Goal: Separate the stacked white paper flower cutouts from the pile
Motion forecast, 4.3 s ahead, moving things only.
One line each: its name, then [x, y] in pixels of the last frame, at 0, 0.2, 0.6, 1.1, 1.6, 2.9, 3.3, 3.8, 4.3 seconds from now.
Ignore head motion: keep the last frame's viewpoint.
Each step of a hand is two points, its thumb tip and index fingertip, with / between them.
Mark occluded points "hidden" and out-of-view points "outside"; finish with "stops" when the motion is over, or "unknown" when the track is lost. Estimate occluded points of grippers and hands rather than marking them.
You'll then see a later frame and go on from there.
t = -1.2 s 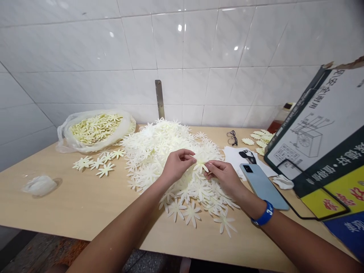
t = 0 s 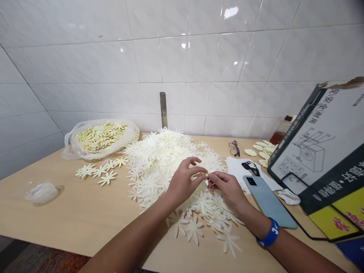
stack of white paper flower cutouts: [206, 178] [206, 179] [205, 179] [205, 172] [211, 170] [206, 180] [210, 170] [211, 172] [209, 181]
white paper flower cutout: hidden hidden hidden [199, 167] [187, 160] hidden hidden hidden hidden
left hand: [205, 175]/[208, 175] [203, 173]/[206, 175] [204, 174]/[203, 178] [200, 167]/[198, 170] [188, 160]/[183, 153] [203, 173]/[202, 176] [181, 156]/[181, 157] [186, 160]/[181, 156] [207, 175]/[207, 175]
right hand: [209, 174]/[208, 184] [207, 175]/[207, 185] [207, 175]/[204, 184] [207, 174]/[206, 182] [214, 170]/[214, 180] [206, 175]/[209, 187] [214, 170]/[213, 179] [213, 169]/[214, 179] [209, 173]/[211, 184]

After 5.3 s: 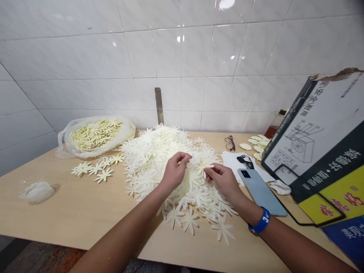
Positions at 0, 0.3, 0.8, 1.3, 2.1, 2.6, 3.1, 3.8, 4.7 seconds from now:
stack of white paper flower cutouts: [203, 167] [206, 162] [205, 166] [205, 175] [204, 168] [205, 178] [204, 163] [203, 171] [201, 174]
white paper flower cutout: [192, 159] [181, 156] hidden hidden hidden hidden hidden hidden hidden
left hand: [189, 157]/[190, 161] [180, 153]/[179, 152] [182, 156]/[183, 156] [204, 171]/[205, 172] [182, 155]/[184, 151] [204, 172]/[207, 173] [181, 152]/[179, 154] [193, 163]/[195, 163] [202, 168]/[203, 171]
right hand: [204, 167]/[206, 176] [208, 164]/[209, 172] [208, 165]/[209, 173] [204, 168]/[208, 178] [206, 166]/[208, 176] [203, 170]/[211, 182] [206, 166]/[206, 174] [205, 167]/[212, 178] [203, 170]/[204, 178]

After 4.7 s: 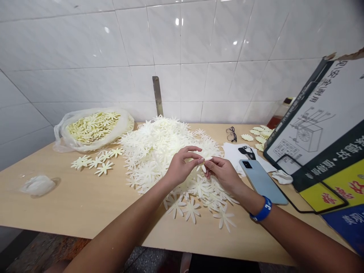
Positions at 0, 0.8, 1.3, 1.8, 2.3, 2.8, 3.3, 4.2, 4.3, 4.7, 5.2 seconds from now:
stack of white paper flower cutouts: [202, 165] [204, 158] [207, 162] [208, 170] [204, 155] [204, 160] [209, 168] [206, 158] [206, 159] [212, 150] [212, 151]
left hand: [203, 159]/[205, 162] [182, 142]/[184, 145] [189, 149]/[187, 145] [206, 165]/[207, 166] [181, 145]/[178, 149] [186, 150]/[186, 147] [208, 165]/[210, 163] [189, 148]/[186, 154] [188, 146]/[185, 155] [190, 148]/[188, 146] [190, 148]/[189, 158]
right hand: [205, 161]/[205, 169] [207, 158]/[207, 165] [208, 156]/[213, 168] [205, 161]/[212, 172] [208, 156]/[209, 166] [206, 158]/[210, 168] [205, 159]/[212, 171] [208, 156]/[209, 164] [208, 156]/[209, 165] [215, 153]/[214, 157] [214, 155]/[214, 158]

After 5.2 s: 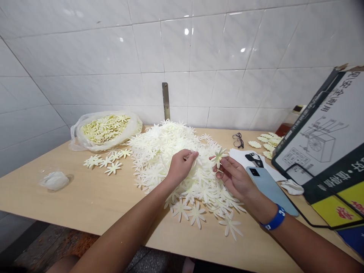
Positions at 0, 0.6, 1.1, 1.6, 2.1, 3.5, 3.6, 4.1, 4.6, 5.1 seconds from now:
stack of white paper flower cutouts: [219, 156] [217, 164] [215, 167] [215, 174] [211, 169] [211, 162] [210, 163] [213, 164] [210, 164] [209, 166]
white paper flower cutout: [196, 155] [185, 150] hidden hidden hidden hidden hidden hidden hidden hidden
left hand: [198, 152]/[196, 162] [186, 145]/[186, 152] [183, 145]/[185, 139] [214, 168]/[214, 165] [212, 168]/[214, 170] [191, 150]/[192, 142] [197, 154]/[201, 149] [195, 149]/[191, 155] [194, 153]/[187, 145] [206, 161]/[205, 164]
right hand: [221, 160]/[221, 163] [219, 158]/[220, 168] [216, 160]/[222, 173] [212, 164]/[215, 176] [211, 165]/[209, 173] [215, 161]/[214, 169] [214, 161]/[214, 169] [215, 160]/[216, 171] [213, 162]/[214, 170] [212, 164]/[211, 171]

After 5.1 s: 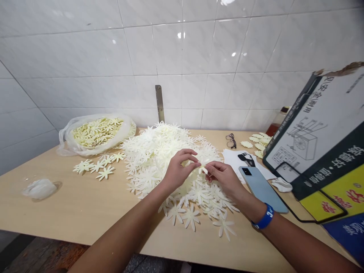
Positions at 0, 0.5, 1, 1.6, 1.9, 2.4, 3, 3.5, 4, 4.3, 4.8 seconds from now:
white paper flower cutout: hidden hidden hidden hidden hidden hidden [195, 160] [186, 159] hidden hidden hidden
left hand: [199, 162]/[198, 165] [187, 153]/[183, 150] [203, 167]/[204, 168] [189, 153]/[184, 151] [188, 153]/[186, 152] [203, 169]/[202, 169] [195, 160]/[195, 162] [190, 155]/[184, 149] [203, 168]/[206, 167] [201, 164]/[201, 165] [184, 148]/[182, 151]

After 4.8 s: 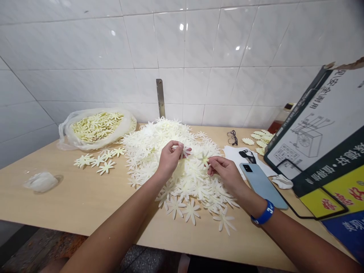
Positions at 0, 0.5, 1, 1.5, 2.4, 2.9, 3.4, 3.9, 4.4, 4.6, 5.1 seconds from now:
stack of white paper flower cutouts: [205, 159] [204, 161] [203, 163] [202, 162] [204, 160] [204, 167] [205, 158] [204, 162] [203, 162] [205, 157] [205, 159]
white paper flower cutout: hidden hidden hidden hidden hidden hidden hidden hidden [198, 157] [187, 151] hidden
left hand: [185, 144]/[183, 146] [191, 150]/[191, 145] [198, 156]/[200, 159] [190, 148]/[190, 151] [180, 143]/[182, 143] [206, 164]/[207, 164] [189, 148]/[186, 144] [200, 157]/[202, 155] [197, 153]/[197, 155] [189, 147]/[187, 147] [186, 148]/[187, 143]

